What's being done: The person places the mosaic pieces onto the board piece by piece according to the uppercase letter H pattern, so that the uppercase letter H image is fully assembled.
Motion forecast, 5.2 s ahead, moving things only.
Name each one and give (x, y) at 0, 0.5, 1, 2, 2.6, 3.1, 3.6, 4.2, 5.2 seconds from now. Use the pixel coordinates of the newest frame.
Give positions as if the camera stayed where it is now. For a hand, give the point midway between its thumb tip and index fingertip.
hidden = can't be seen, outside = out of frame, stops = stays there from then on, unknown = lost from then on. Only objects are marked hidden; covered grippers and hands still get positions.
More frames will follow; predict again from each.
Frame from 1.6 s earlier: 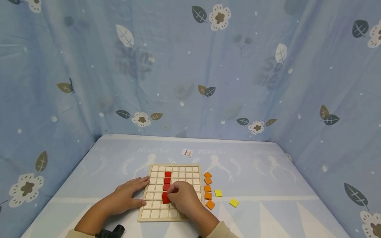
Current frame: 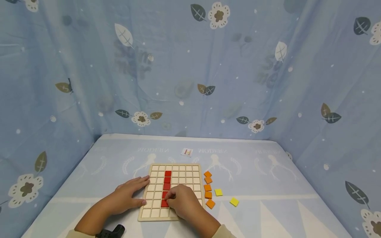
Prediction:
yellow square tile: (218, 192) (218, 192) (218, 192) (218, 192) (219, 192) (220, 192) (221, 191) (211, 186) (177, 180)
right hand: (164, 204) (164, 204) (178, 193) (220, 192) (220, 193) (222, 191) (222, 190) (211, 185) (178, 178)

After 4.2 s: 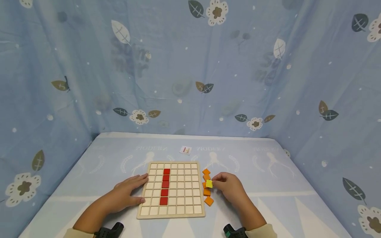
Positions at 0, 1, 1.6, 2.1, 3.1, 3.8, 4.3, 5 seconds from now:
yellow square tile: (209, 184) (176, 178) (173, 183) stops
right hand: (210, 182) (176, 176) (174, 181) (174, 183) (174, 183) (187, 182) (212, 189) (226, 200)

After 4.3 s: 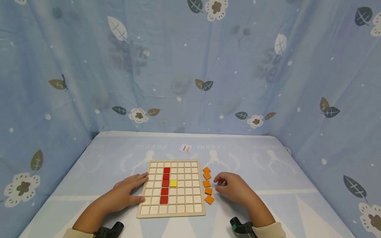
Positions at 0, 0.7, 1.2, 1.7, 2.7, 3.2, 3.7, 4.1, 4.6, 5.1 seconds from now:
yellow square tile: (232, 196) (231, 195) (230, 195) (230, 195) (216, 185) (194, 180) (181, 180) stops
right hand: (213, 188) (226, 198) (229, 197) (229, 194) (216, 183) (195, 178) (181, 178) stops

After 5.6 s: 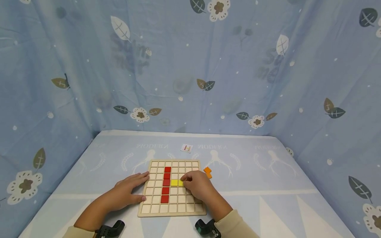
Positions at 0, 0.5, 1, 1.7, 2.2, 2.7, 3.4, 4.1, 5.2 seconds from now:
orange square tile: (207, 170) (207, 170) (207, 170) (207, 170) (207, 170) (207, 171) (195, 167) (188, 167) (189, 170)
right hand: (179, 183) (183, 179) (204, 176) (205, 175) (206, 175) (204, 174) (192, 169) (184, 168) (186, 169)

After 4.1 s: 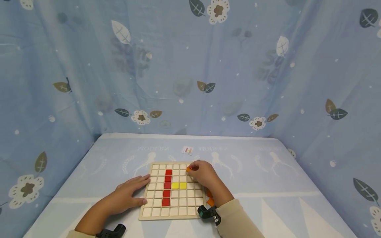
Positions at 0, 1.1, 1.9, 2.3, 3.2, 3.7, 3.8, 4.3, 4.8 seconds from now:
orange square tile: (209, 176) (209, 176) (209, 176) (209, 176) (208, 174) (198, 171) (195, 172) (191, 175) (190, 176)
right hand: (185, 170) (187, 172) (203, 170) (207, 174) (205, 175) (195, 173) (192, 174) (188, 177) (187, 179)

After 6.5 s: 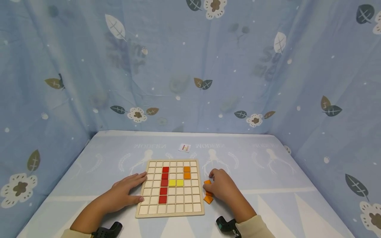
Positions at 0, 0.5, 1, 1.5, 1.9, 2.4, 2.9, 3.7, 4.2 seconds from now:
orange square tile: (207, 182) (208, 183) (208, 182) (206, 179) (188, 177) (187, 180) stops
right hand: (205, 183) (207, 184) (206, 184) (203, 181) (186, 181) (185, 183) (185, 183) (186, 184) (192, 186)

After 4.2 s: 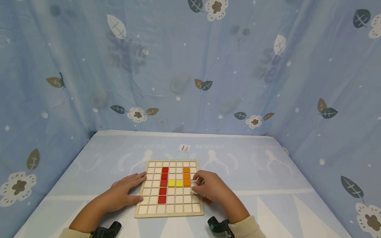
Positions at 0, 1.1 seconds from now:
right hand: (191, 186) (209, 199)

